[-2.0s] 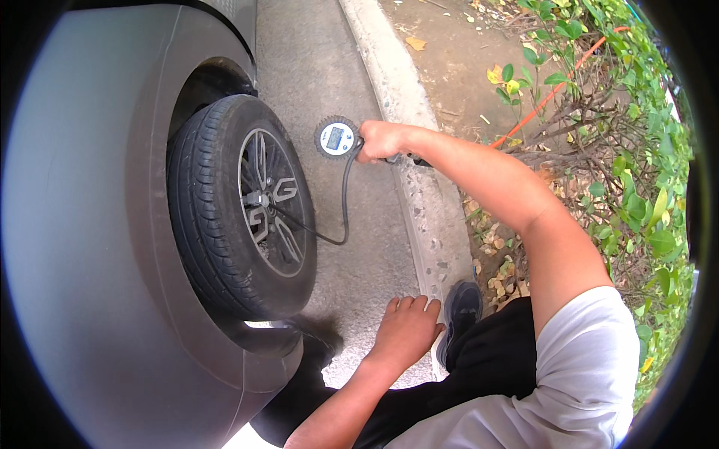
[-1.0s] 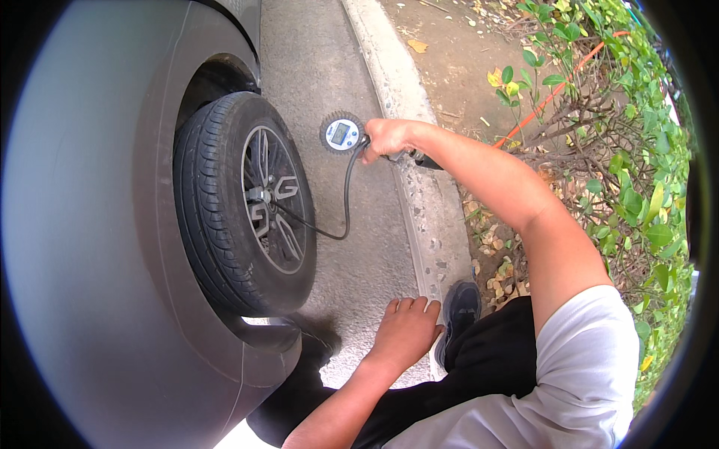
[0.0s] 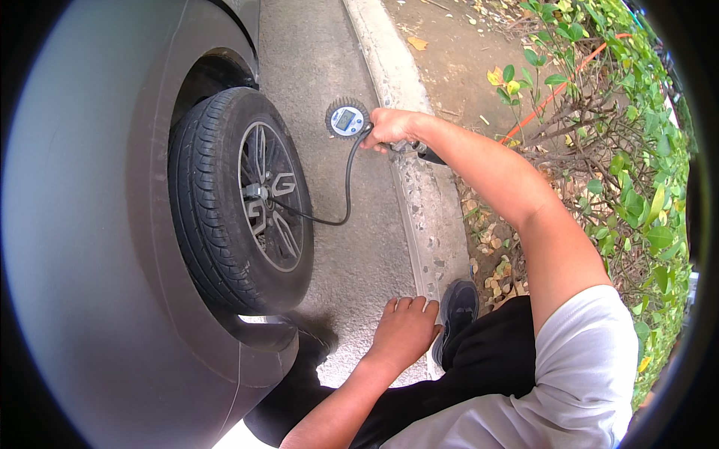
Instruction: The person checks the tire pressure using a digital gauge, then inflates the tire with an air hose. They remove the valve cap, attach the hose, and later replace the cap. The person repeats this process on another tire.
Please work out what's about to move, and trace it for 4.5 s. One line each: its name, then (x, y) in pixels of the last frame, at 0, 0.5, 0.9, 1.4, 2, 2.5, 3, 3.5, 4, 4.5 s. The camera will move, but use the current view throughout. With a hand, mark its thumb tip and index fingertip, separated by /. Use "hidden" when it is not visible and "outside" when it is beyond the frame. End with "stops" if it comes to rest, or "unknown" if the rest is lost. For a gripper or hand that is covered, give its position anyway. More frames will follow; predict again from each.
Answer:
digital tire inflator gauge: (347, 120) (345, 121) (348, 120) (350, 121) (350, 119) (338, 147) (345, 128) (347, 107) (343, 109) (342, 110)
left hand: (437, 328)/(431, 311) (438, 328)/(432, 310) (438, 327)/(432, 310) (441, 328)/(434, 311) (439, 331)/(435, 311) (427, 348)/(424, 320) (420, 335)/(415, 311) (431, 331)/(424, 310) stops
right hand: (365, 148)/(377, 149) (362, 149)/(376, 150) (366, 148)/(374, 147) (366, 147)/(376, 148) (367, 145)/(377, 146) (359, 159)/(361, 154) (370, 144)/(373, 138) (357, 138)/(371, 143) stops

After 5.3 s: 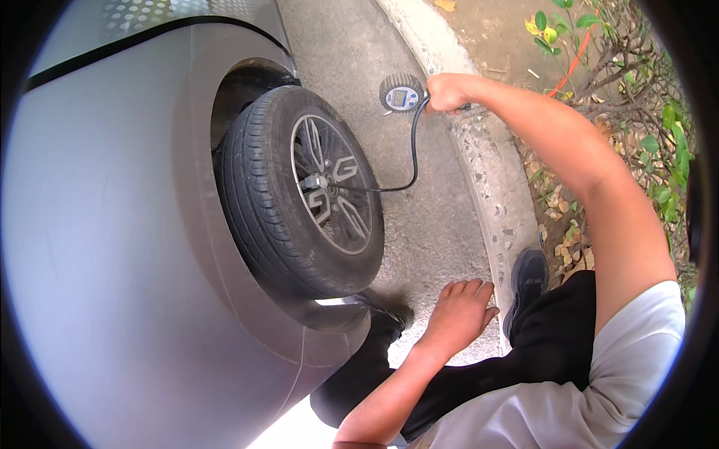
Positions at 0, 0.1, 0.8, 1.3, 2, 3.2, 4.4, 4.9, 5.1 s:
digital tire inflator gauge: (402, 95) (406, 89) (394, 99) (390, 83) (390, 95) (380, 108) (389, 129) (445, 193) (445, 193)
left hand: (494, 310)/(489, 285) (494, 309)/(490, 285) (494, 309)/(490, 285) (494, 312)/(489, 289) (494, 313)/(489, 290) (387, 247)/(335, 226) (301, 220)/(245, 248) (470, 289)/(453, 267) (477, 276)/(459, 255)
right hand: (428, 111)/(446, 112) (437, 100)/(451, 106) (422, 124)/(432, 124) (419, 112)/(431, 113) (413, 113)/(425, 116) (407, 116)/(417, 109) (421, 131)/(421, 130) (347, 194)/(370, 187) (301, 183)/(323, 188)

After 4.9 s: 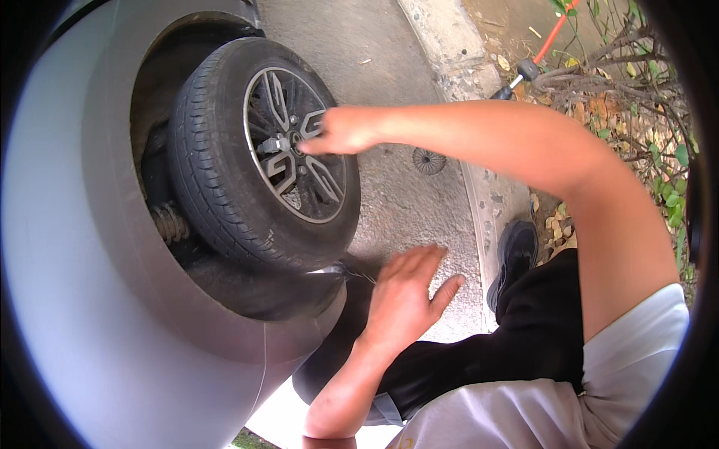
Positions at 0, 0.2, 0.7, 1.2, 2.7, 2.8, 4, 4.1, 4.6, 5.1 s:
metal air chuck on black hose: (277, 144) (267, 149) (316, 148) (421, 235) hidden hidden hidden hidden hidden hidden
left hand: (454, 272)/(436, 245) (462, 258)/(443, 231) (472, 262)/(456, 233) (476, 263)/(462, 232) (460, 264)/(459, 224) (457, 267)/(457, 228) (438, 286)/(439, 253) (438, 285)/(439, 253) (454, 290)/(458, 264) (461, 281)/(457, 252)
right hand: (313, 156)/(342, 146) (260, 149)/(288, 149) (315, 153)/(331, 156) (273, 156)/(273, 152) (270, 145)/(276, 146) (273, 145)/(276, 145) (276, 144)/(277, 144) (276, 144)/(277, 144) (280, 144)/(279, 141) (269, 149)/(267, 148)

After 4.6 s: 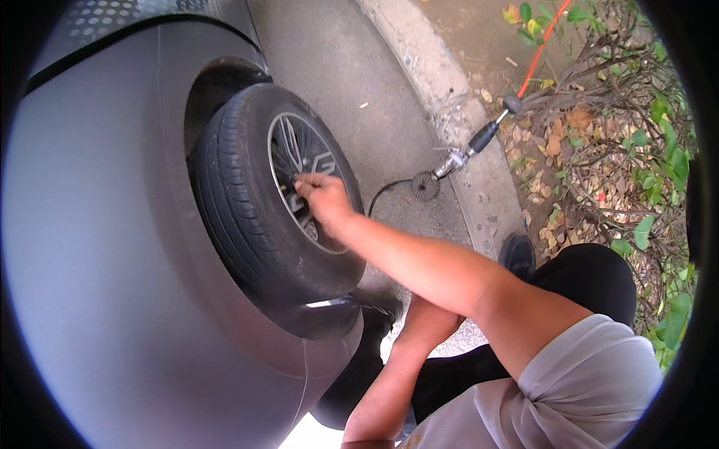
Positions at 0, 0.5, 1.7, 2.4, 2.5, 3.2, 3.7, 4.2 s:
metal air chuck on black hose: hidden hidden (412, 265) (387, 232) (380, 224) (344, 194) (309, 171) (301, 170)
left hand: (464, 302)/(464, 279) (469, 292)/(462, 267) (476, 345)/(463, 347) (452, 292)/(437, 291) (427, 266)/(410, 264) (352, 237)/(373, 237) (386, 239)/(378, 230) (397, 250)/(391, 239)
right hand: (295, 184)/(293, 181) (286, 187)/(284, 188) (425, 283)/(420, 280) (404, 242)/(399, 241) (396, 224)/(385, 226) (338, 180)/(331, 220) (302, 187)/(295, 183) (291, 180)/(289, 184)

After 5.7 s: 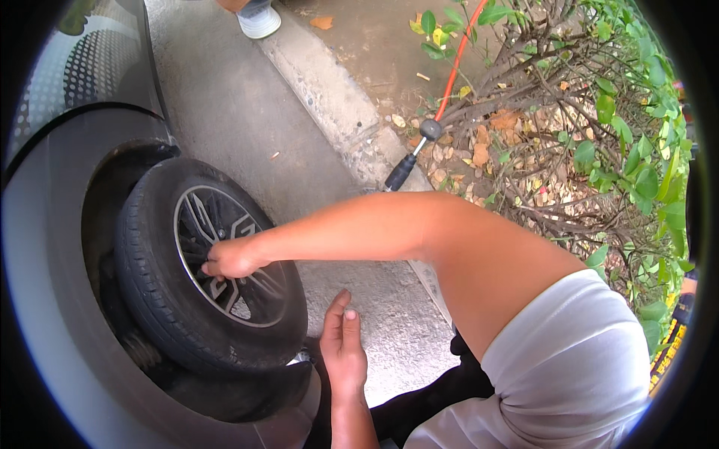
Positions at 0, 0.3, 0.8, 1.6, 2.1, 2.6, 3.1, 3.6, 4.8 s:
orange air hose: (458, 62) (458, 62) (458, 62) (458, 62) (458, 62) (458, 62) (458, 62) (458, 62) outside
left hand: (347, 311)/(346, 296) (346, 312)/(345, 298) (347, 320)/(346, 304) (359, 320)/(354, 304) (368, 334)/(359, 321) (411, 389)/(409, 382) outside/(391, 444) (306, 442)/(270, 388) outside
right hand: (205, 273)/(221, 284) (217, 272)/(221, 275) (215, 279)/(221, 267) (218, 271)/(224, 276) (224, 269)/(226, 271) (301, 245)/(302, 239) (455, 389)/(453, 369) (604, 314)/(584, 303) outside

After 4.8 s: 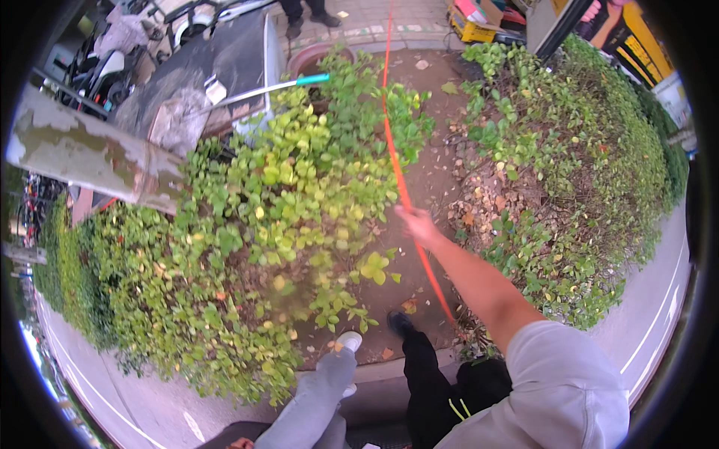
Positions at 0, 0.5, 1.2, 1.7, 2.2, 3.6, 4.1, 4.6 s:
orange air hose: (406, 204) outside stops
left hand: (374, 391)/(374, 390) (354, 361)/(346, 360) (335, 105)/(336, 116) outside outside outside outside outside
right hand: (408, 216)/(411, 219) (530, 272)/(537, 268) (494, 21)/(496, 27) outside outside outside stops

